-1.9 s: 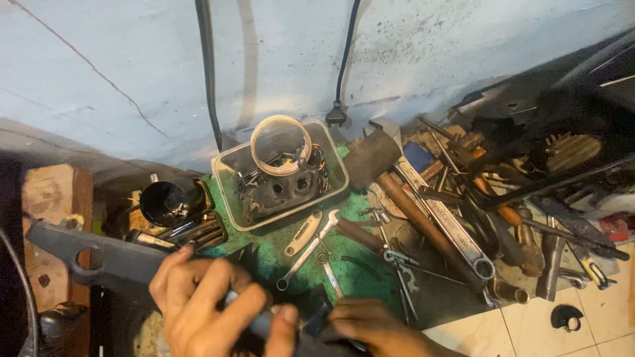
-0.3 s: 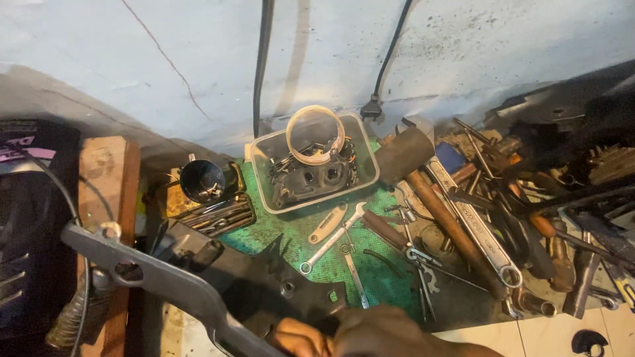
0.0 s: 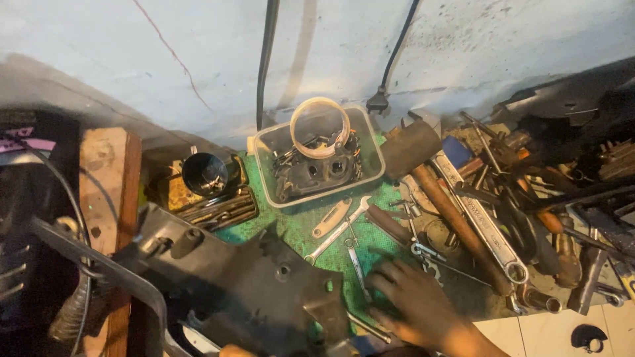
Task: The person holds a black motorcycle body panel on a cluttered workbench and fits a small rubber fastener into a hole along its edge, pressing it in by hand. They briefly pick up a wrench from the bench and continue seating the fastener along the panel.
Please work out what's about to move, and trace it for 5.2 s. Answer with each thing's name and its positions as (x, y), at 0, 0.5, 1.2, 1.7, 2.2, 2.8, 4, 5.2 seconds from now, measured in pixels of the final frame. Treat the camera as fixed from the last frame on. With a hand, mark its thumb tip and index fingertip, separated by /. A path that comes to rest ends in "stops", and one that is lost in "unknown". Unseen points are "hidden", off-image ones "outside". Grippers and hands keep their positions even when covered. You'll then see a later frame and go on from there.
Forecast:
black plastic motorcycle body panel: (227, 289) (223, 275) (220, 260) (244, 240) (243, 231) (229, 240) (264, 220) (203, 238)
thin flat metal blade: hidden hidden hidden hidden hidden hidden (325, 285) (288, 305)
brown and black piece of sandpaper: (389, 225) (389, 225) (383, 209) hidden hidden (340, 230) stops
small silver wrench: (368, 327) (346, 313) (372, 236) (352, 257) stops
right hand: (370, 312)/(367, 286) (360, 337)/(341, 313) (380, 246)/(377, 230) (389, 219)/(391, 198) (359, 261)/(364, 238) (403, 230)/(401, 209) (336, 279)/(338, 282) (282, 290)/(303, 314)

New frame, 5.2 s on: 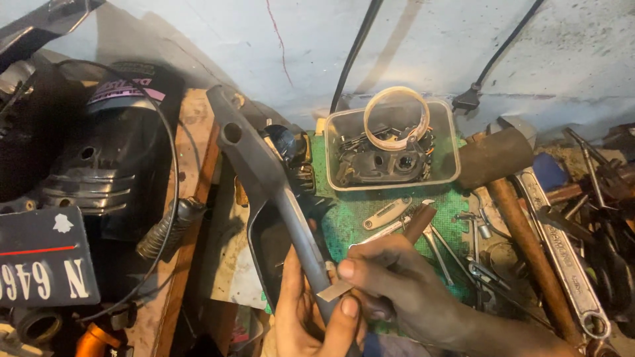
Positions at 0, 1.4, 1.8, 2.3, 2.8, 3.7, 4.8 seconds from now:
black plastic motorcycle body panel: (283, 203) (282, 209) (288, 209) (286, 210) (297, 213) (301, 209) (302, 210)
thin flat metal blade: (349, 284) (353, 296) stops
left hand: (352, 298)/(304, 231) (349, 302)/(308, 247) (348, 304)/(314, 248) (342, 300)/(314, 254) (343, 303)/(321, 260) (345, 308)/(330, 274) (349, 308)/(331, 274)
right hand: (347, 268)/(363, 296) (349, 285)/(358, 308) (357, 302)/(351, 281) (355, 304)/(347, 278) (359, 290)/(355, 280) (355, 309)/(345, 278) (349, 314)/(343, 288)

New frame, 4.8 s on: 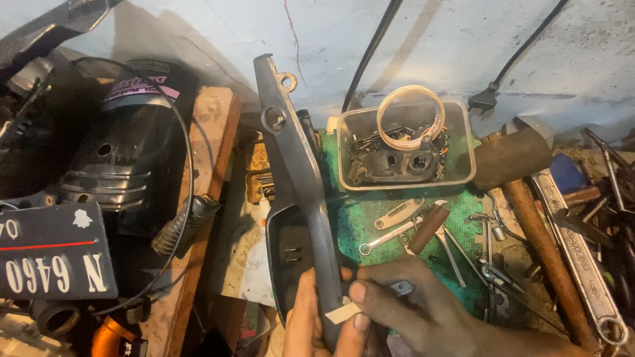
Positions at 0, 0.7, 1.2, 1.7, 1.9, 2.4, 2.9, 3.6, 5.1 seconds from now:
black plastic motorcycle body panel: (313, 208) (316, 202) (311, 191) (311, 189) (321, 186) (320, 199) (340, 189) (339, 188) (319, 200)
thin flat metal blade: (365, 302) (457, 244) (402, 251) (341, 282) (351, 272) hidden hidden (496, 244) (496, 244)
brown and black piece of sandpaper: (428, 228) (428, 228) (428, 228) (428, 228) (428, 228) (428, 228) (408, 250) (377, 283) (352, 290)
left hand: (360, 309)/(342, 273) (342, 312)/(333, 280) (351, 309)/(328, 252) (308, 315)/(307, 229) (319, 301)/(297, 227) (314, 280)/(291, 238) (342, 305)/(326, 227) (350, 275)/(333, 227) (328, 282)/(313, 234)
right hand: (361, 316)/(355, 289) (452, 237)/(438, 266) (414, 257)/(393, 249) (338, 283)/(336, 266) (348, 276)/(348, 261) (459, 227)/(455, 207) (438, 250)/(425, 228) (378, 287)/(388, 284) (353, 285)/(357, 289)

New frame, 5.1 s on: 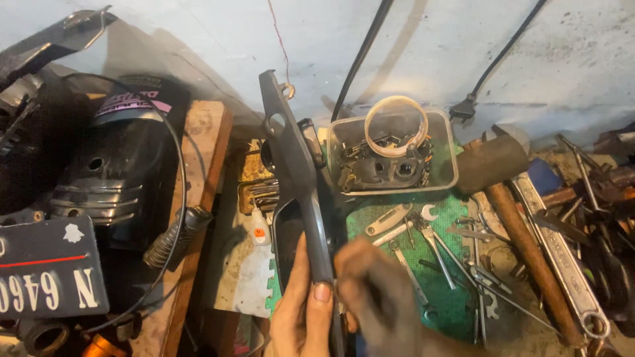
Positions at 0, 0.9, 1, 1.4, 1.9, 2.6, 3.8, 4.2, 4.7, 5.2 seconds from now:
black plastic motorcycle body panel: (308, 203) (304, 199) (294, 205) (291, 205) (305, 202) (306, 204) (288, 207) (302, 206) (299, 192) (292, 200)
brown and black piece of sandpaper: (342, 288) (328, 280) (328, 291) (331, 290) (333, 302) (340, 291) (436, 261) (444, 291) stops
left hand: (318, 282)/(302, 236) (314, 283)/(298, 238) (305, 279)/(291, 237) (300, 277)/(287, 237) (322, 282)/(306, 239) (321, 282)/(307, 240) (289, 292)/(266, 245) (305, 284)/(272, 239) (294, 281)/(269, 264) (296, 279)/(292, 266)
right hand: (342, 280)/(347, 286) (329, 282)/(343, 285) (326, 294)/(339, 295) (341, 287)/(340, 276) (349, 292)/(348, 282) (347, 281)/(346, 273) (448, 266)/(446, 255) (458, 251)/(464, 237) (495, 235)/(500, 222) (468, 246)/(476, 239)

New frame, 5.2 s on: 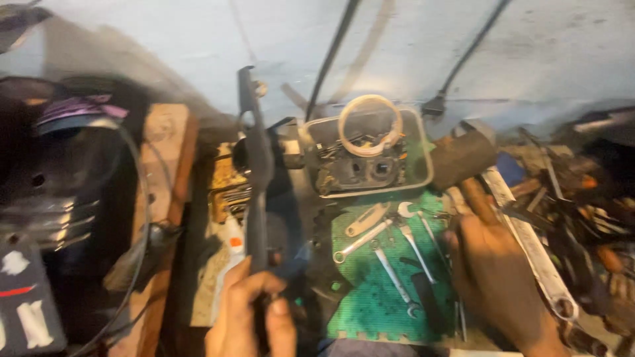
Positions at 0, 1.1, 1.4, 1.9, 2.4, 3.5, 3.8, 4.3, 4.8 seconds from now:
black plastic motorcycle body panel: (268, 208) (281, 208) (285, 209) (282, 213) (279, 210) (284, 212) (285, 212) (282, 210) (262, 213)
thin flat metal blade: hidden (292, 324) (298, 326) (299, 321) (301, 314) (305, 319) (307, 319) (321, 295) (306, 283)
left hand: (275, 293)/(269, 280) (302, 321)/(258, 238) (309, 319)/(261, 242) (307, 316)/(257, 247) (311, 308)/(257, 251) (316, 308)/(262, 251) (317, 309)/(262, 251) (311, 306)/(259, 247) (297, 307)/(244, 242)
right hand: (448, 247)/(455, 240) (307, 305)/(320, 312) (311, 308)/(327, 316) (311, 301)/(312, 314) (317, 292)/(313, 307) (323, 293)/(319, 315) (325, 289)/(317, 311) (336, 266)/(322, 280) (332, 278)/(318, 270)

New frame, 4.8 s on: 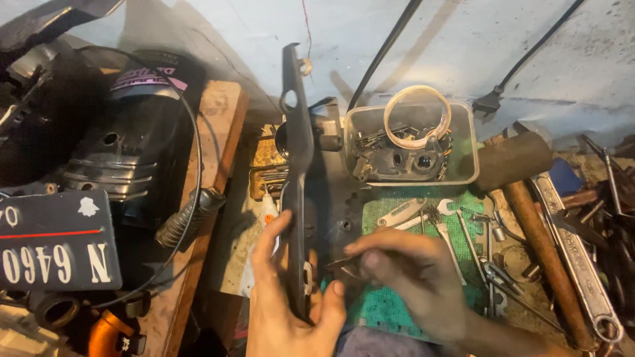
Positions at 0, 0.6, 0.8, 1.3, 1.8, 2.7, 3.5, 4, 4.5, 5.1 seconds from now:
black plastic motorcycle body panel: (306, 193) (317, 188) (320, 185) (322, 188) (319, 188) (331, 196) (307, 195) (314, 187) (318, 184) (306, 196)
thin flat metal blade: (349, 261) (330, 297) (334, 301) (333, 295) (332, 302) (339, 287) (405, 246) (336, 267) (336, 297) (347, 272)
left hand: (330, 288)/(286, 219) (326, 309)/(316, 247) (331, 309)/(301, 221) (333, 303)/(298, 220) (332, 308)/(295, 224) (347, 299)/(310, 228) (320, 270)/(284, 208) (322, 308)/(291, 206) (334, 314)/(296, 214) (331, 311)/(286, 206)
right hand: (370, 263)/(355, 254) (340, 285)/(343, 294) (345, 286)/(348, 299) (345, 282)/(349, 297) (343, 282)/(347, 305) (352, 272)/(350, 292) (422, 238)/(406, 248) (359, 275)/(345, 251) (352, 300)/(348, 298) (358, 283)/(355, 269)

